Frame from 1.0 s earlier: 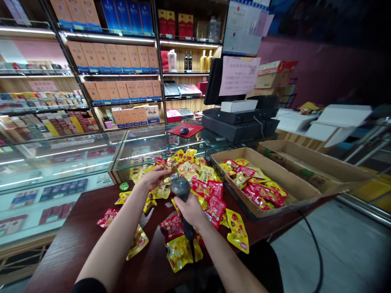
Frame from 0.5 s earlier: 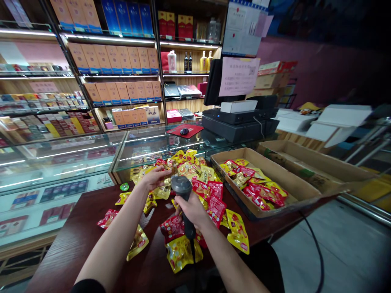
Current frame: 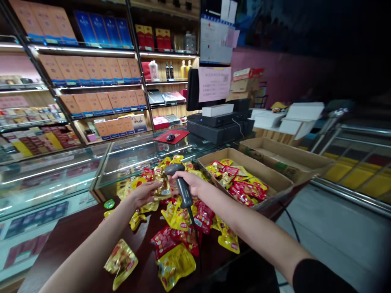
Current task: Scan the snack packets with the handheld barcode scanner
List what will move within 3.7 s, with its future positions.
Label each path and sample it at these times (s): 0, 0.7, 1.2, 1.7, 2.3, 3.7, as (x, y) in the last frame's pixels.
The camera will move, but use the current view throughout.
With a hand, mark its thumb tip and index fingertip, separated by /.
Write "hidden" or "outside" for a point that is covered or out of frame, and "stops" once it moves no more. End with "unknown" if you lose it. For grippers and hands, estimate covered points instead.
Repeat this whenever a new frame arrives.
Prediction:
handheld barcode scanner: (180, 179) (252, 159) (219, 165) (168, 197) (167, 198) (164, 216)
gold foil snack packet: (164, 189) (233, 168) hidden hidden hidden hidden
pale yellow snack packet: (148, 203) (148, 203) (148, 203) (148, 203) (151, 196) hidden
left hand: (163, 183)/(163, 183) (219, 150)/(222, 160) (180, 163)/(184, 170) (144, 196)/(144, 192) (159, 200)/(151, 206) unknown
right hand: (173, 178)/(171, 178) (246, 155)/(242, 154) (213, 163)/(209, 161) (161, 197)/(160, 197) (161, 200)/(160, 199) (153, 222)/(158, 232)

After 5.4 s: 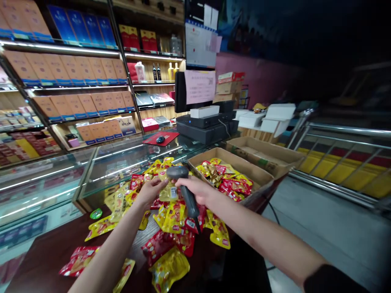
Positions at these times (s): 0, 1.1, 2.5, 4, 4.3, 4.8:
handheld barcode scanner: (183, 182) (180, 176) (167, 180) (152, 208) stops
gold foil snack packet: hidden hidden (156, 185) (145, 180) stops
left hand: (169, 182)/(167, 184) (150, 176)/(150, 176) (153, 183)/(153, 177) (145, 183)/(141, 178) stops
right hand: (176, 184)/(175, 183) (174, 176)/(175, 176) (165, 180)/(162, 180) (141, 214)/(146, 218) stops

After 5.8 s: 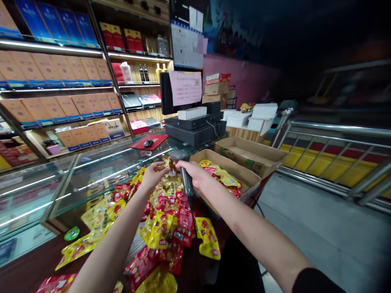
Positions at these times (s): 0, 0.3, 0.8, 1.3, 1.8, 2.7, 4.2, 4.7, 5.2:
handheld barcode scanner: (183, 166) (229, 158) (201, 161) (135, 206) (130, 218) (152, 199) (135, 239) stops
gold foil snack packet: (169, 164) (212, 169) hidden hidden hidden hidden hidden hidden hidden
bright yellow snack packet: hidden hidden hidden (116, 219) (113, 229) (132, 207) (127, 199) stops
left hand: (172, 169)/(166, 163) (215, 161)/(209, 158) (170, 173)/(167, 170) (111, 215)/(113, 209) (111, 236)/(109, 224) (129, 201)/(130, 199) (124, 199)/(124, 196) stops
right hand: (176, 166)/(177, 166) (222, 157)/(221, 157) (193, 162)/(190, 159) (128, 210)/(128, 209) (123, 223)/(124, 222) (146, 203)/(143, 198) (122, 249)/(129, 254) stops

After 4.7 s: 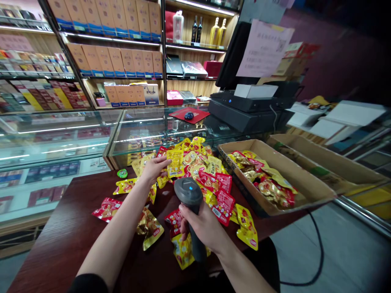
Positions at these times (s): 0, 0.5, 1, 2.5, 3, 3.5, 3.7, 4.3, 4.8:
handheld barcode scanner: (190, 202) (190, 201) (220, 171) (188, 166) (176, 174) (177, 176) (183, 174) (200, 175) (189, 195)
bright yellow snack packet: (175, 163) (175, 164) (197, 165) hidden hidden hidden hidden hidden hidden
bright yellow snack packet: (171, 194) (171, 194) (171, 194) (171, 194) (158, 179) (163, 185) (172, 183) (193, 168) (186, 162)
left hand: (174, 162)/(170, 159) (173, 162)/(171, 160) (196, 161)/(190, 158) (164, 161)/(163, 157) (160, 173)/(157, 168) (162, 178)/(160, 176) (166, 176)/(162, 173) (181, 166)/(175, 165) (179, 163)/(173, 161)
right hand: (179, 206)/(182, 214) (180, 205)/(181, 213) (213, 173)/(210, 168) (181, 165)/(182, 165) (170, 176)/(170, 174) (169, 178)/(168, 175) (177, 175)/(174, 172) (191, 177)/(190, 174) (179, 199)/(182, 202)

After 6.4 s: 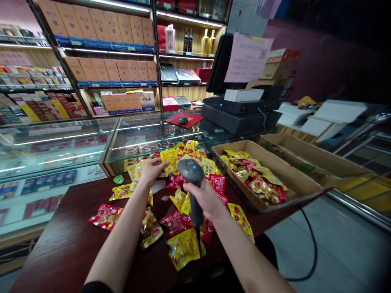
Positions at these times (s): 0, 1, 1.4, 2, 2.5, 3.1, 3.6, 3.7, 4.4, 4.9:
handheld barcode scanner: (192, 180) (294, 153) (258, 151) (172, 179) (165, 188) (184, 178) (191, 178) (192, 179) (185, 203) (186, 205)
bright yellow snack packet: (169, 160) (257, 156) hidden hidden hidden hidden hidden hidden hidden hidden
bright yellow snack packet: (143, 200) (143, 200) (143, 200) (143, 200) (148, 198) (169, 188) (176, 185) (176, 181) (177, 166) (175, 168)
left hand: (171, 163)/(168, 161) (270, 148)/(256, 144) (234, 149)/(224, 145) (154, 180)/(151, 176) (156, 197)/(149, 194) (173, 189)/(167, 182) (177, 186)/(172, 182) (177, 183)/(171, 179) (177, 168)/(169, 164) (176, 171)/(169, 167)
right hand: (183, 185)/(182, 181) (284, 151)/(285, 150) (249, 150)/(248, 150) (165, 182)/(165, 181) (157, 190)/(158, 189) (177, 180)/(179, 179) (185, 180)/(185, 179) (184, 183)/(184, 181) (178, 213)/(179, 210) (178, 212)/(180, 212)

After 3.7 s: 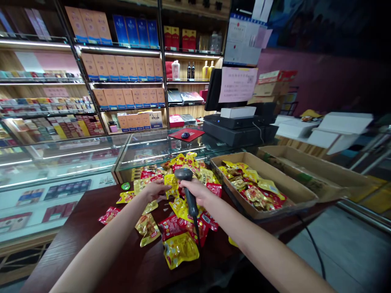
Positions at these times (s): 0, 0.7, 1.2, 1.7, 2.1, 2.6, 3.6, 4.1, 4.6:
handheld barcode scanner: (186, 183) (179, 203) (179, 204) (180, 203) (191, 180) (249, 161) (190, 183) (164, 193) (177, 186)
bright yellow snack packet: (172, 185) (174, 172) (172, 173) (170, 175) (175, 172) (230, 160) (253, 178) stops
pale yellow snack packet: hidden (149, 203) (149, 203) (149, 203) (149, 203) (149, 203) (149, 203) (149, 201) (155, 199)
left hand: (174, 187)/(169, 185) (174, 174)/(169, 172) (173, 177)/(168, 174) (171, 176)/(169, 173) (178, 179)/(171, 177) (228, 159)/(225, 157) (152, 185)/(149, 183) (150, 190)/(148, 195) (159, 196)/(157, 189)
right hand: (180, 186)/(180, 185) (172, 211)/(174, 209) (172, 210)/(174, 210) (173, 209)/(174, 210) (185, 183)/(184, 181) (240, 161)/(241, 160) unknown

